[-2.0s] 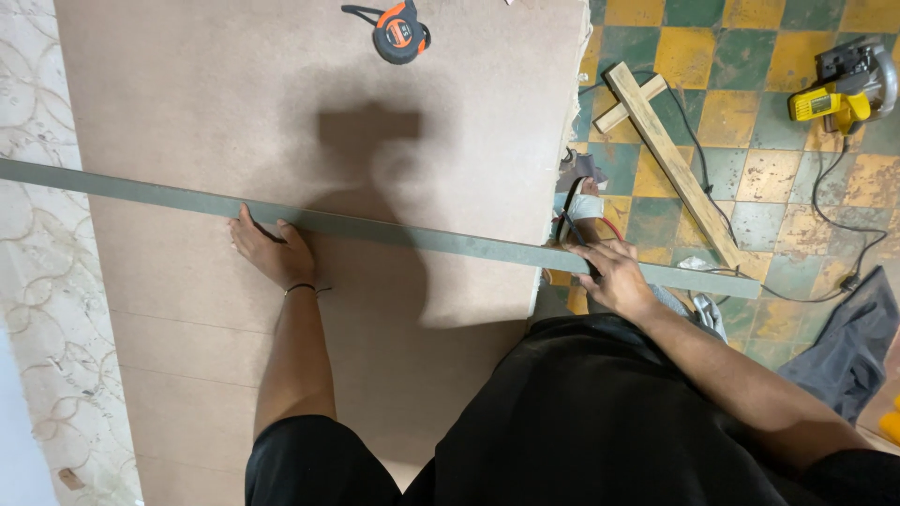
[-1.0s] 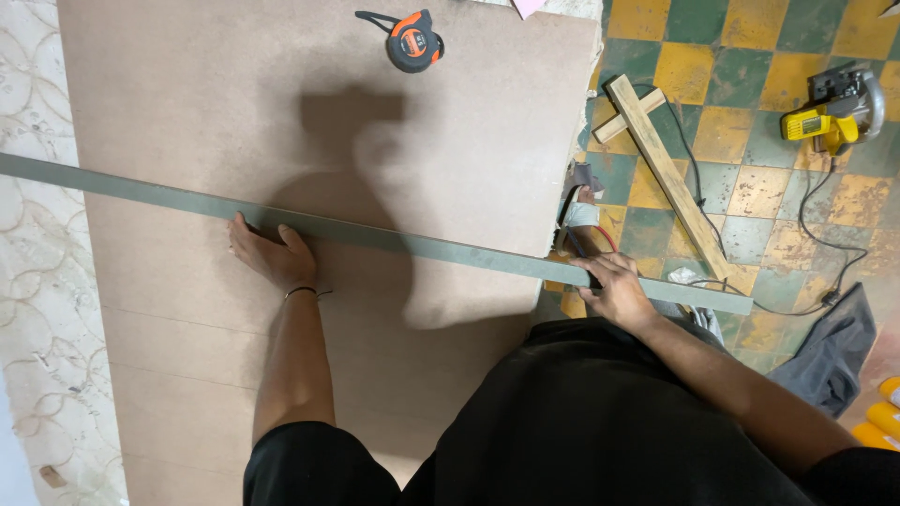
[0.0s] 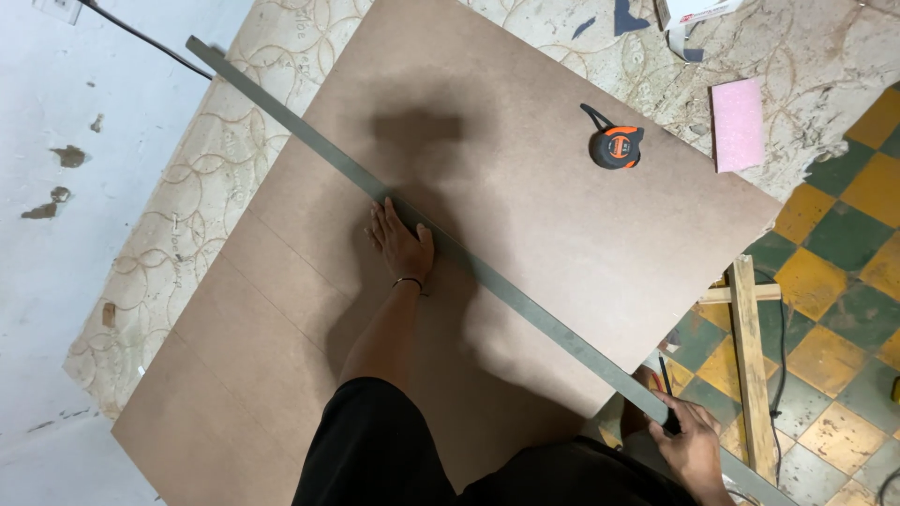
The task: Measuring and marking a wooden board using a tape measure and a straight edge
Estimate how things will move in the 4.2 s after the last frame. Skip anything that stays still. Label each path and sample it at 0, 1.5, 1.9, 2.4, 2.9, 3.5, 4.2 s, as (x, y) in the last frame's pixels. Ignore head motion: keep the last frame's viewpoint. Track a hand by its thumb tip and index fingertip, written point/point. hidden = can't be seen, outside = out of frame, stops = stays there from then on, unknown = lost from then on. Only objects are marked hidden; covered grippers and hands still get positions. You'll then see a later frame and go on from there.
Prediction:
long grey-green metal straight edge: (461, 259) (457, 256) (459, 256) (468, 246) (486, 251) (444, 235) (402, 213)
black pencil: (665, 379) (666, 370) (669, 369) (678, 365) (702, 376) (522, 190) (298, 136)
left hand: (421, 228)/(386, 201) (414, 227)/(380, 202) (416, 226)/(381, 201) (414, 211)/(385, 188) (466, 233)/(410, 188) (435, 231)/(379, 195) (434, 235)/(377, 198)
right hand: (655, 422)/(656, 394) (658, 416)/(656, 386) (660, 411)/(659, 384) (660, 407)/(667, 380) (688, 417)/(693, 386) (534, 187)/(521, 178) (302, 130)/(295, 135)

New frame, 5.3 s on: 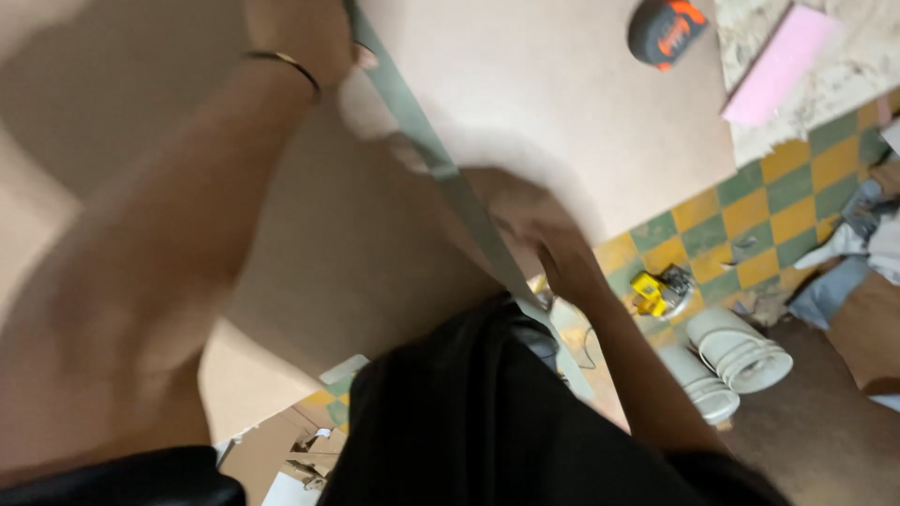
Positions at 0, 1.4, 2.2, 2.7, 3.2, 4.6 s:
long grey-green metal straight edge: (391, 91) (439, 110) (446, 104) (434, 81) (415, 22) outside
black pencil: hidden (569, 304) (565, 284) (549, 274) (556, 279) (544, 266)
left hand: (376, 59)/(323, 38) outside outside outside outside outside
right hand: (539, 246)/(528, 229) (531, 325)/(553, 315) (532, 304)/(552, 294) (517, 298)/(535, 290) (519, 297)/(540, 287) (509, 295)/(524, 269)

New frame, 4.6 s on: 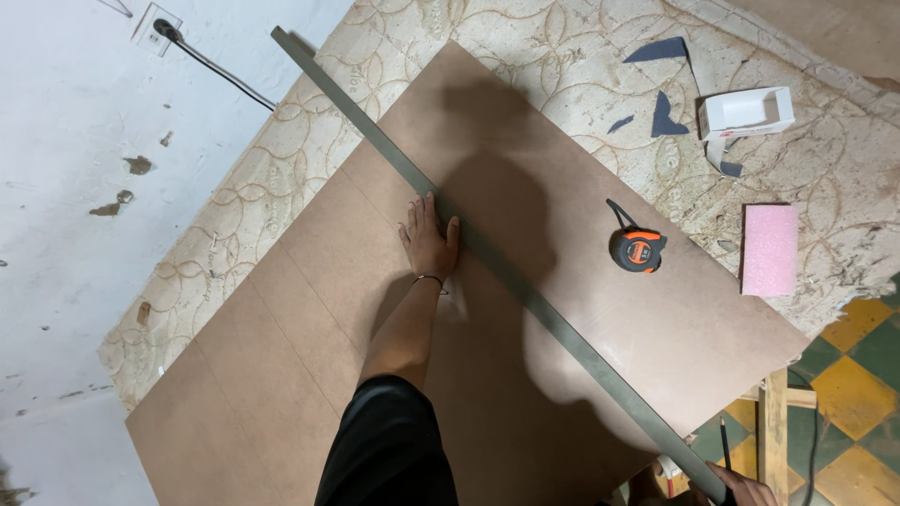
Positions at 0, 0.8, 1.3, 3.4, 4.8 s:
long grey-green metal straight edge: (478, 246) (483, 277) (482, 268) (493, 240) (430, 156)
black pencil: (726, 447) (738, 458) (739, 448) (665, 406) hidden
left hand: (454, 218)/(428, 194) (447, 250)/(400, 205) (463, 247)/(412, 191) (456, 199)/(406, 218) (694, 405)/(659, 352)
right hand: (694, 494)/(703, 456) (708, 492)/(724, 477) (725, 478)/(720, 459) (703, 437)/(669, 414) (773, 426)/(779, 382)

